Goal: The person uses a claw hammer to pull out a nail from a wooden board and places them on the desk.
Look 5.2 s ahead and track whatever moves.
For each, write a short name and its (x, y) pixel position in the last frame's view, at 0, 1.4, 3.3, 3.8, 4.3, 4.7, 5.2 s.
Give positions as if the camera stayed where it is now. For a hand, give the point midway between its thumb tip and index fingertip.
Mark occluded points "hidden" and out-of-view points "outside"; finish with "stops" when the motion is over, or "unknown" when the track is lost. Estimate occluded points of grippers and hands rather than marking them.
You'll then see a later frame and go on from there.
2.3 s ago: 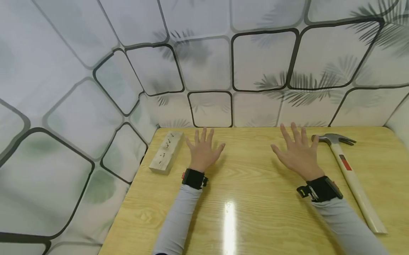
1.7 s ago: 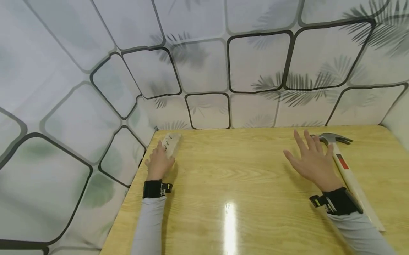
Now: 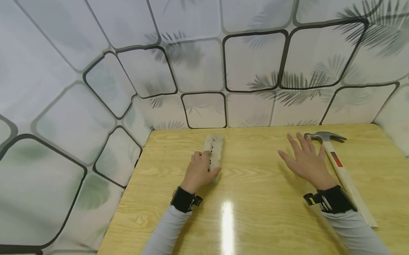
pale wooden board with holes: (213, 156) (241, 164) stops
claw hammer with wooden handle: (340, 166) (340, 166) hidden hidden (351, 154) (341, 153) (301, 149)
left hand: (215, 160) (233, 173) (225, 169) (224, 166) (223, 166) (224, 164) (234, 159)

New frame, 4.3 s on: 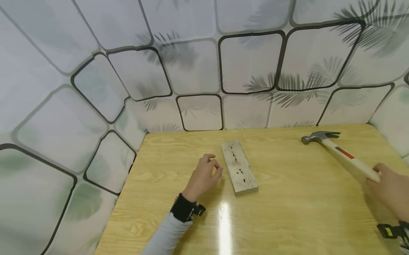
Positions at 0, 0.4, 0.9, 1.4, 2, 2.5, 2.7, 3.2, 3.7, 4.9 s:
claw hammer with wooden handle: (348, 156) (338, 155) (300, 152) (262, 157) (248, 164) (244, 169) (244, 170) (246, 171) (246, 172) (257, 170)
left hand: (221, 170) (222, 168) (231, 163) (236, 157) (243, 162) (237, 170) (235, 171) (235, 173) (235, 174) (250, 174)
right hand: (372, 175) (363, 174) (322, 168) (286, 166) (270, 170) (265, 172) (264, 172) (261, 188) (264, 180) (281, 155)

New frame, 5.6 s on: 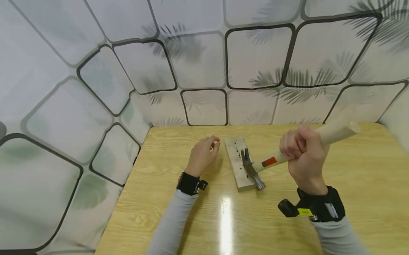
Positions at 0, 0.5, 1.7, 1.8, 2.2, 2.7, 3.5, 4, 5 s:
claw hammer with wooden handle: (276, 159) (266, 155) (245, 133) (245, 132) (245, 131) (245, 131) (255, 140) (277, 155) (288, 163)
left hand: (221, 142) (226, 141) (227, 143) (227, 143) (227, 143) (227, 143) (227, 143) (227, 143) (245, 153)
right hand: (300, 137) (270, 122) (232, 102) (231, 102) (231, 99) (234, 100) (261, 113) (305, 140) (326, 154)

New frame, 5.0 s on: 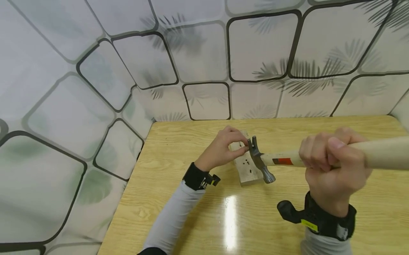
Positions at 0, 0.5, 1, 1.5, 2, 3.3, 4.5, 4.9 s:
claw hammer with wooden handle: (291, 159) (289, 162) (286, 161) (286, 161) (289, 162) (279, 157) (249, 129) (246, 124)
small metal nail: (249, 147) (242, 134) (207, 148) (197, 159) hidden hidden hidden hidden
left hand: (248, 148) (241, 134) (207, 147) (195, 158) (197, 161) (233, 134) stops
right hand: (332, 150) (325, 149) (318, 146) (310, 143) (312, 141) (297, 134) (239, 98) (234, 91)

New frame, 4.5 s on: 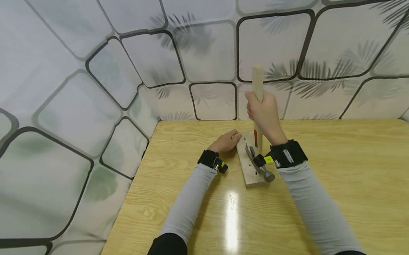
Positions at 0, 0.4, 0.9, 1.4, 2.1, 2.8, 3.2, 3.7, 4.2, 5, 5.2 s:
claw hammer with wooden handle: (258, 130) (254, 125) (252, 122) (252, 123) (268, 137) (278, 147) (298, 154) (298, 157) (298, 156) (294, 158) (294, 159)
small metal nail: hidden hidden hidden hidden (249, 144) (253, 142) (263, 145) (259, 148) (256, 146) (212, 150) (208, 157)
left hand: (241, 135) (241, 136) (241, 136) (240, 136) (241, 136) (241, 135) (242, 132) (255, 149) (255, 148) (214, 149) (208, 157)
right hand: (248, 98) (243, 91) (240, 88) (244, 88) (278, 107) (297, 125) (330, 137) (335, 142) (333, 141) (324, 138) (321, 136)

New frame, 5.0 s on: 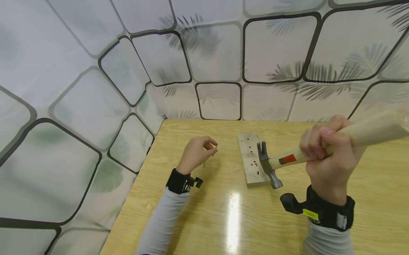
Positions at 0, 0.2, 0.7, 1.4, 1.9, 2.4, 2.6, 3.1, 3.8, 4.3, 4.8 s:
claw hammer with wooden handle: (295, 157) (294, 157) (296, 157) (294, 159) (294, 158) (286, 154) (278, 148) (261, 133) (250, 118) (253, 119) (263, 125)
left hand: (218, 147) (212, 155) (210, 161) (212, 156) (241, 134) (246, 135) stops
right hand: (324, 138) (322, 136) (319, 133) (314, 134) (311, 132) (291, 123) (280, 116) (255, 101) (239, 89) (245, 87) (263, 94)

